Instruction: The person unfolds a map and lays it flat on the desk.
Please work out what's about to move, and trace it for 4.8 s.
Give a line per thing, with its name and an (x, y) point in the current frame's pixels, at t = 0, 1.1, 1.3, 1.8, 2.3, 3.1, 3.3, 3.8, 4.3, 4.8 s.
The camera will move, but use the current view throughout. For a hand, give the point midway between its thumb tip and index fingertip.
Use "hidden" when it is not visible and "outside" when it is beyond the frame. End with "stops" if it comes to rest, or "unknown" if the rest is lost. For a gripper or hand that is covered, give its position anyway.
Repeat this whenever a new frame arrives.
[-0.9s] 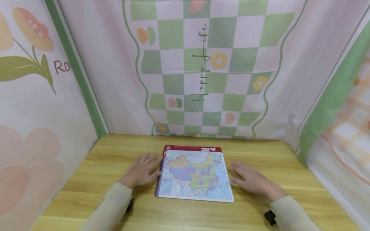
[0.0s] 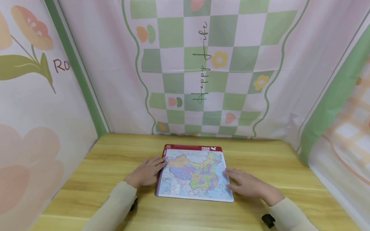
left hand: (171, 168) (172, 171) (172, 172) (172, 175) (173, 181) (176, 186) (176, 188) (178, 189) (177, 182) (170, 169)

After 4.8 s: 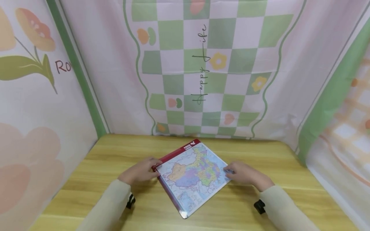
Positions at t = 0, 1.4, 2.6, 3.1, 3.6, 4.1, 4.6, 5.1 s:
left hand: (169, 169) (170, 169) (170, 177) (171, 180) (172, 183) (172, 185) (172, 181) (170, 167)
right hand: (232, 173) (238, 179) (232, 170) (231, 167) (229, 164) (227, 161) (228, 162) (228, 174)

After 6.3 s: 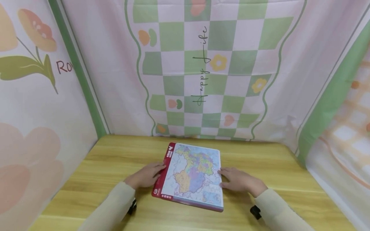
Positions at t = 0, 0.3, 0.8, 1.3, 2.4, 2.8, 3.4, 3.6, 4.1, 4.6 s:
left hand: (171, 171) (172, 172) (173, 174) (173, 170) (171, 166) (171, 164) (170, 166) (169, 166) (169, 166) (165, 166)
right hand: (226, 178) (227, 177) (228, 176) (229, 172) (229, 170) (229, 169) (227, 166) (227, 164) (229, 163) (232, 161)

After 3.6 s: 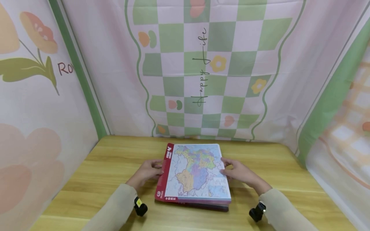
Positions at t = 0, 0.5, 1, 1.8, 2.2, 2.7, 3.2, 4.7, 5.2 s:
red-edged folding map of China: (194, 174) (194, 173) (194, 170) (196, 167) (199, 164) (200, 162) (200, 165) (196, 172) (195, 173)
left hand: (170, 166) (170, 167) (166, 166) (155, 165) (149, 164) (140, 163) (134, 162) (118, 159) (120, 163)
right hand: (228, 164) (229, 163) (232, 161) (245, 157) (252, 157) (261, 157) (269, 159) (281, 167) (278, 173)

